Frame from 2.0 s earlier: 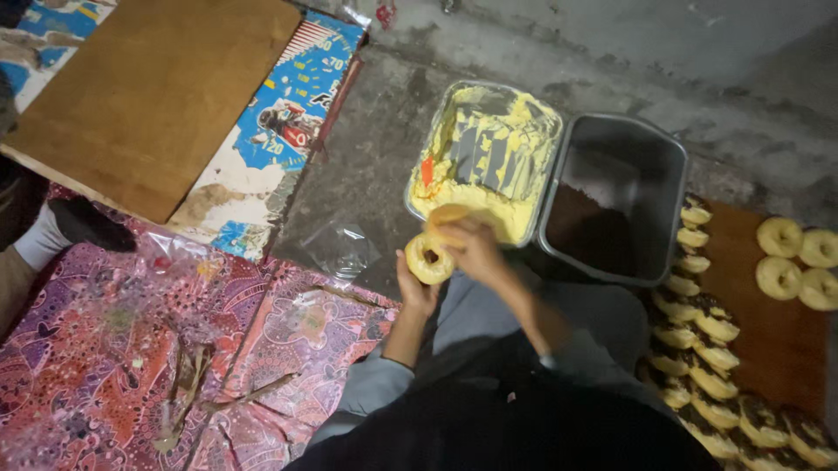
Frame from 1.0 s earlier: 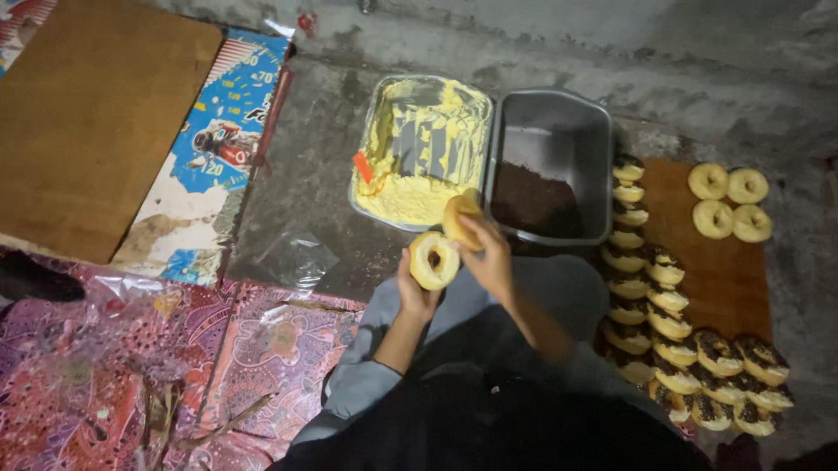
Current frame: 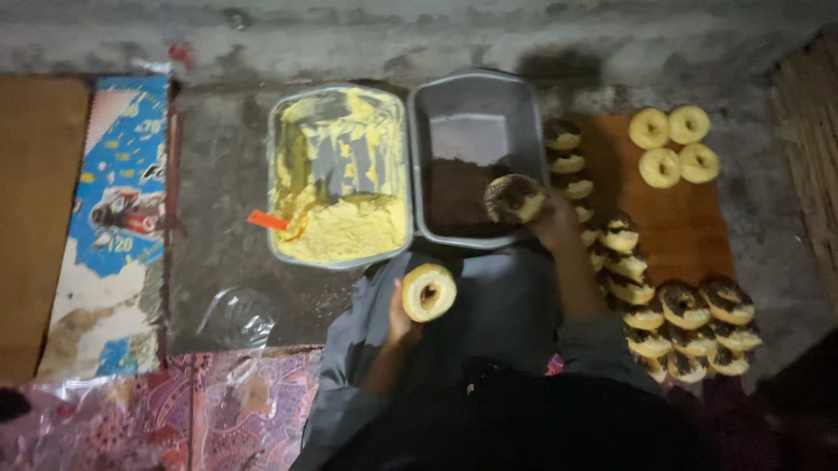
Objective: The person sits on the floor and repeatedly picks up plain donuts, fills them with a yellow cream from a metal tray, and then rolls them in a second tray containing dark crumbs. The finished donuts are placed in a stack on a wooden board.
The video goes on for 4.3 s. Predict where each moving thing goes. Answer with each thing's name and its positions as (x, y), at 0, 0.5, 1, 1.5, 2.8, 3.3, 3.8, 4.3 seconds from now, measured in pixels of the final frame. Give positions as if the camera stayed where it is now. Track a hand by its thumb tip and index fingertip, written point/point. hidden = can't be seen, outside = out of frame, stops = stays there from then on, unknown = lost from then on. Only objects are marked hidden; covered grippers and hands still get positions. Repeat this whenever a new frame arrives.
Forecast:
ring donut: (513, 199) (627, 201) (619, 202) stops
ring donut: (428, 292) (418, 292) (438, 291) (503, 197) (628, 177) (615, 189) (624, 179) (613, 172)
left hand: (395, 281)/(425, 274) (386, 282)/(414, 274) (413, 274)/(434, 272) (433, 248)/(465, 255) (424, 242)/(460, 247) (450, 259)/(471, 264) (584, 273)/(574, 262) (583, 268)/(573, 258)
right hand: (547, 194)/(531, 185) (643, 191)/(643, 182) (587, 213)/(589, 194) (521, 194)/(515, 187) (651, 179)/(648, 169) (629, 202)/(657, 180) (617, 194)/(649, 160) (635, 143)/(660, 131)

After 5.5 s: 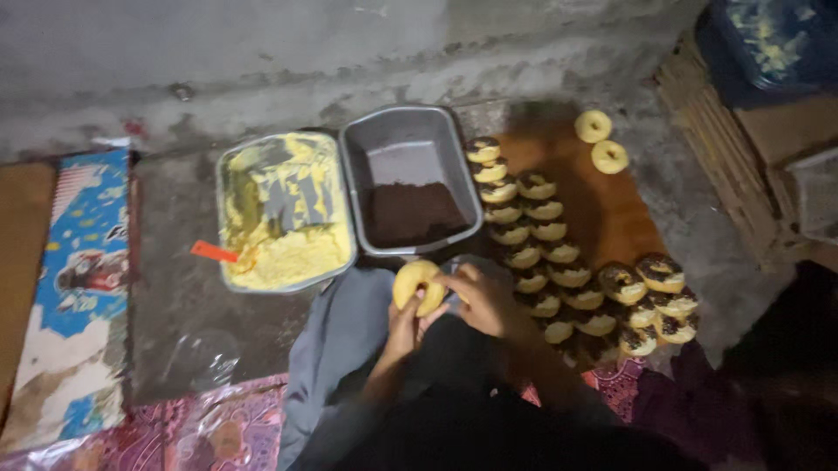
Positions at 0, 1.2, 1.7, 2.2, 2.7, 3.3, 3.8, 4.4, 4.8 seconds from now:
ring donut: (431, 296) (263, 305) (264, 314) (306, 297) (322, 302) (342, 275) (407, 223) (532, 177) (527, 160)
ring donut: (415, 284) (275, 320) (276, 324) (293, 321) (311, 311) (322, 311) (369, 315) (355, 325) (359, 324)
left hand: (418, 293)/(423, 275) (247, 326)/(268, 302) (246, 327)/(270, 302) (254, 323)/(283, 302) (285, 316)/(301, 292) (286, 310)/(315, 293) (339, 311)/(365, 301) (324, 321)/(348, 313) (326, 324)/(352, 314)
right hand: (456, 303)/(441, 274) (280, 319)/(267, 309) (287, 330)/(271, 324) (319, 323)/(293, 309) (320, 320)/(323, 292) (361, 294)/(344, 277) (410, 232)/(398, 226) (557, 175)/(544, 169) (537, 152)/(540, 152)

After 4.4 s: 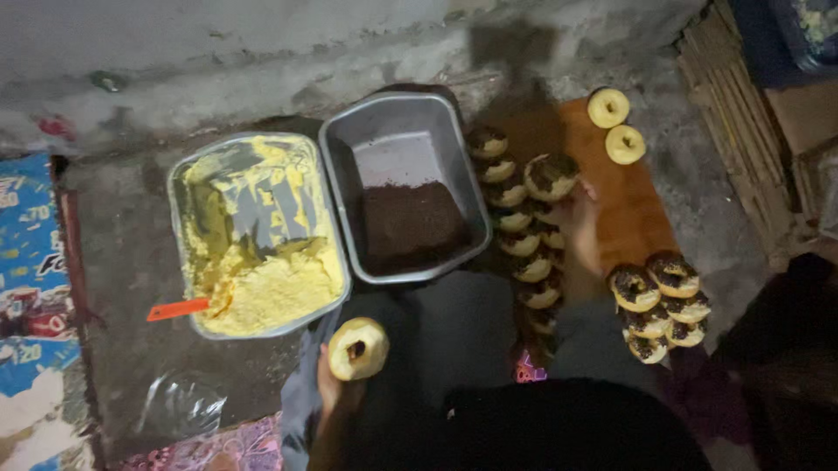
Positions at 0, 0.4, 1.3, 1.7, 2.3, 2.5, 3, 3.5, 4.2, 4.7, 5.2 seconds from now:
ring donut: (551, 177) (541, 151) (534, 159) stops
ring donut: (357, 349) (361, 348) (424, 202) (419, 230) (551, 157) (540, 128) (523, 132) stops
ring donut: (625, 144) (625, 144) (625, 144) (625, 144) (625, 144) (625, 144) (625, 144) (625, 144) (639, 139) (616, 185) (415, 350)
ring donut: (608, 107) (608, 107) (608, 107) (608, 107) (608, 107) (608, 107) (608, 107) (608, 107) (620, 104) (596, 154) (384, 336)
left hand: (322, 347)/(348, 335) (325, 349)/(353, 334) (375, 285)/(402, 286) (369, 283)/(403, 285) (366, 281)/(405, 284) (366, 282)/(406, 286) (368, 283)/(408, 289) (366, 285)/(412, 292) (367, 285)/(413, 294) (369, 276)/(409, 281) (350, 307)/(396, 302)
right hand: (582, 177)/(566, 168) (554, 144)/(556, 141) (429, 206)/(425, 199) (433, 224)/(429, 216) (579, 156)/(571, 151) (557, 124)/(556, 122) (568, 121)/(576, 119) (604, 122)/(617, 121) (596, 132)/(613, 126) (595, 150)/(615, 135) (407, 348)/(398, 321)

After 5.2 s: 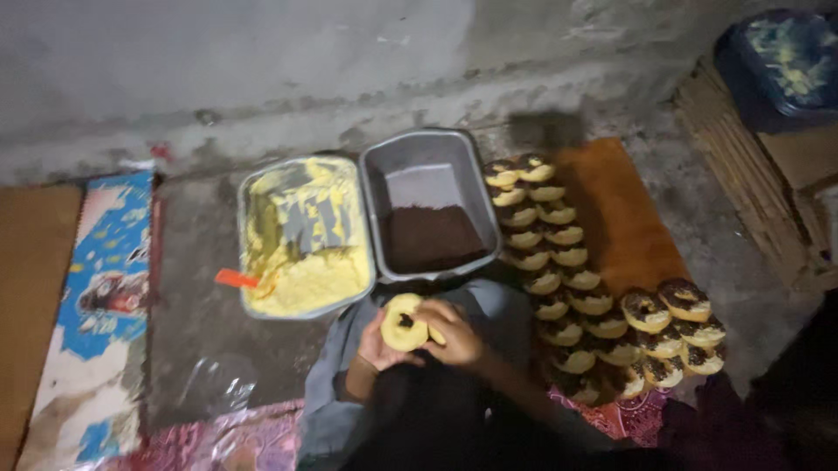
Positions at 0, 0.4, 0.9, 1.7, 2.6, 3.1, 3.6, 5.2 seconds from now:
ring donut: (431, 327) (347, 355) (293, 299) (283, 346) (337, 337) (339, 328) (430, 252) (643, 286)
ring donut: (405, 322) (357, 365) (301, 357) (294, 360) (319, 343) (336, 342) (414, 359) (438, 347)
left hand: (377, 308)/(418, 308) (333, 351)/(359, 332) (275, 365)/(296, 343) (267, 363)/(293, 337) (309, 351)/(321, 326) (312, 336)/(341, 317) (388, 352)/(410, 342) (411, 326)/(434, 326)
right hand: (426, 342)/(418, 313) (361, 346)/(359, 329) (309, 315)/(299, 294) (308, 360)/(295, 338) (343, 335)/(344, 315) (360, 371)/(340, 329) (417, 252)/(415, 242) (529, 287)/(523, 277)

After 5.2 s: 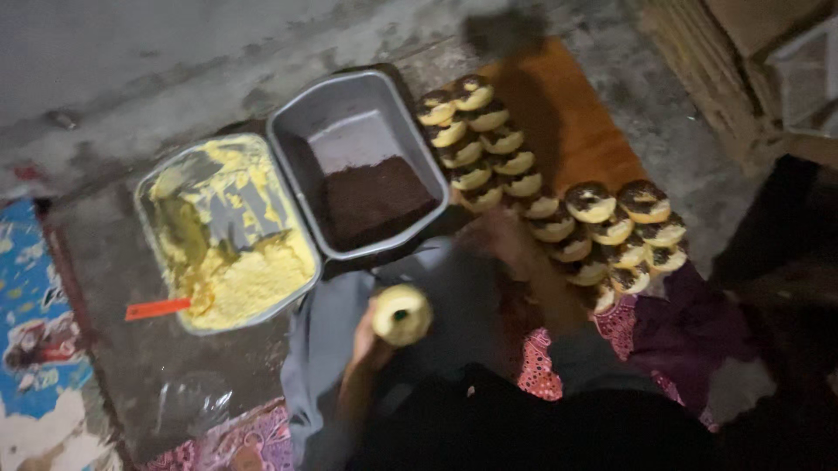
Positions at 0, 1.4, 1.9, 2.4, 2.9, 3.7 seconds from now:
ring donut: (401, 314) (596, 188) (583, 184) stops
left hand: (370, 300)/(394, 293) (315, 303)/(338, 289) (326, 300)/(350, 288) (325, 296)/(349, 291) (344, 277)/(371, 276) (355, 302)/(369, 305)
right hand: (480, 233)/(473, 222) (621, 187)/(616, 176) (593, 171)/(601, 180) (481, 314)/(498, 289) (475, 355)/(509, 315) (481, 357)/(502, 320)

